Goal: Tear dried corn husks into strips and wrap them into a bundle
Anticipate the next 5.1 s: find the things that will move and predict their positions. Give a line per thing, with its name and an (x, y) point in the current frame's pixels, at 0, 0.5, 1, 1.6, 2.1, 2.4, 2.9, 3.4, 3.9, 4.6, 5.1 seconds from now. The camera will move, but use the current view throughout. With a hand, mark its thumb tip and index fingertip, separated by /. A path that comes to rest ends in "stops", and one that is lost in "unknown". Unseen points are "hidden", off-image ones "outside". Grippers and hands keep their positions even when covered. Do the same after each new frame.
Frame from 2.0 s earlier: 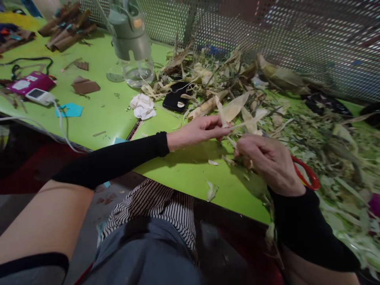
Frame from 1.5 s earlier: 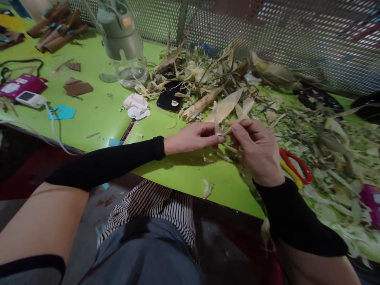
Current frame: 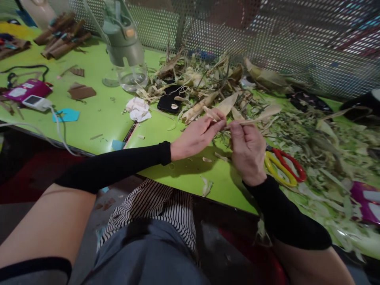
knotted bundle of corn husk strips: (226, 124) (222, 120) (221, 125) (220, 129) (220, 128) (217, 124) (219, 129) (216, 131) (222, 128) (219, 131) (214, 124)
left hand: (226, 120)/(223, 125) (222, 114)/(217, 121) (222, 132)/(217, 130) (226, 124)/(219, 129) (227, 121)/(220, 127) (216, 119)/(220, 121) (225, 131)/(221, 131) (212, 127)/(216, 129) (221, 130)/(224, 125) (224, 128)/(217, 133) (216, 123)/(212, 120)
right hand: (230, 121)/(226, 135) (231, 120)/(221, 124) (233, 122)/(222, 121) (218, 133)/(216, 138) (226, 134)/(220, 139) (218, 133)/(222, 120) (220, 130)/(220, 145) (218, 128)/(221, 147) (231, 126)/(226, 138) (222, 129)/(222, 137) (202, 139)/(211, 151)

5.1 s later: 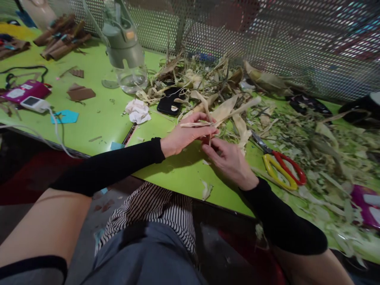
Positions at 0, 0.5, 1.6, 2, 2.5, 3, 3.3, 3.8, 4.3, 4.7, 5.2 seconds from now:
knotted bundle of corn husk strips: (214, 127) (208, 140) (213, 134) (215, 132) (215, 137) (215, 136) (215, 133) (213, 132) (215, 133) (211, 138) (211, 136)
left hand: (217, 126)/(212, 123) (209, 144)/(206, 141) (216, 135)/(211, 133) (217, 131)/(211, 129) (214, 142)/(212, 143) (221, 142)/(213, 146) (220, 133)/(212, 138) (218, 133)/(211, 137) (219, 135)/(213, 136) (213, 141)/(209, 138) (219, 145)/(211, 141)
right hand: (202, 141)/(211, 153) (207, 141)/(217, 144) (210, 140)/(211, 140) (218, 133)/(238, 121) (216, 143)/(205, 142) (217, 136)/(217, 131) (218, 135)/(217, 136) (213, 136)/(214, 139) (219, 134)/(216, 133) (212, 140)/(205, 139) (213, 139)/(207, 137)

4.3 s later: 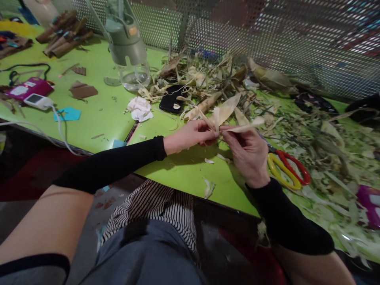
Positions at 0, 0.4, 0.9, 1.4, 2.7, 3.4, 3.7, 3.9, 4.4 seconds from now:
knotted bundle of corn husk strips: (218, 131) (214, 137) (213, 134) (210, 136) (213, 135) (211, 135) (211, 136) (211, 136) (215, 133)
left hand: (221, 134)/(215, 134) (215, 140)/(211, 136) (222, 144)/(213, 139) (217, 145)/(213, 145) (222, 145)/(215, 146) (217, 147)/(209, 150) (215, 149)/(205, 151) (216, 147)/(209, 149) (216, 142)/(215, 139)
right hand: (222, 132)/(218, 131) (214, 139)/(208, 137) (216, 137)/(209, 136) (213, 138)/(211, 140) (218, 137)/(212, 138) (215, 138)/(213, 140) (213, 139)/(212, 142) (213, 139)/(213, 140) (214, 135)/(221, 135)

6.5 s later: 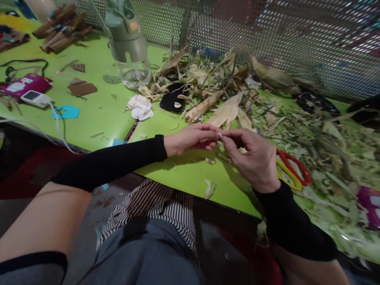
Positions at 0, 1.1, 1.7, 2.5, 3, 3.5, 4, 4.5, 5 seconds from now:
left hand: (221, 137)/(220, 136) (224, 135)/(224, 130) (225, 137)/(220, 135) (222, 137)/(216, 137) (226, 139)/(217, 136) (222, 129)/(211, 130) (215, 143)/(211, 139) (215, 149)/(212, 144) (221, 148)/(215, 145)
right hand: (223, 137)/(218, 136) (223, 140)/(220, 141) (223, 138)/(223, 141) (221, 140)/(222, 144) (224, 140)/(221, 138) (218, 137)/(227, 128) (219, 132)/(217, 134) (234, 125)/(228, 131) (231, 127)/(228, 130)

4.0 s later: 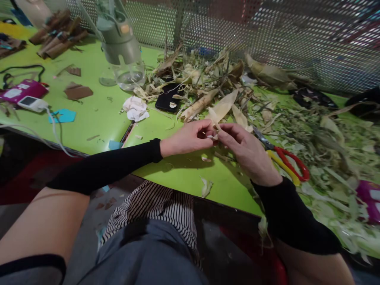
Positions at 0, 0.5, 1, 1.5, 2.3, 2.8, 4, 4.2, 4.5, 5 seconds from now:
knotted bundle of corn husk strips: (215, 133) (222, 137) (222, 138) (222, 133) (217, 130) (215, 129) (217, 143) (214, 144) (217, 139) (218, 141)
left hand: (210, 142)/(206, 137) (211, 148)/(207, 143) (216, 146)/(211, 143) (223, 135)/(205, 141) (219, 135)/(222, 130) (230, 136)/(217, 142) (222, 145)/(221, 157) (218, 155)/(218, 165) (224, 141)/(219, 149) (223, 135)/(223, 146)
right hand: (213, 130)/(212, 132) (228, 122)/(223, 129) (225, 124)/(223, 128) (208, 136)/(215, 134) (218, 128)/(218, 131) (223, 121)/(218, 138) (212, 135)/(217, 139) (208, 137)/(215, 142) (219, 125)/(218, 131) (230, 121)/(239, 122)

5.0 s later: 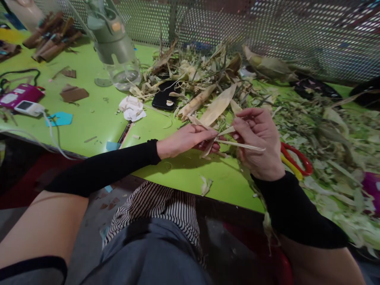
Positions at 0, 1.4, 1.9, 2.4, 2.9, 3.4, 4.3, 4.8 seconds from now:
knotted bundle of corn husk strips: (216, 138) (213, 132) (214, 128) (215, 125) (214, 128) (216, 129) stops
left hand: (221, 132)/(222, 143) (218, 126)/(221, 127) (225, 129)/(225, 130) (227, 125)/(218, 128) (224, 127)/(219, 127) (223, 132)/(217, 133) (222, 133)/(216, 129) (225, 132)/(212, 134)
right hand: (228, 116)/(237, 117) (207, 135)/(216, 148) (202, 135)/(213, 152) (211, 130)/(219, 145) (207, 144)/(216, 154) (226, 119)/(224, 138) (214, 130)/(219, 144) (216, 133)/(224, 149)

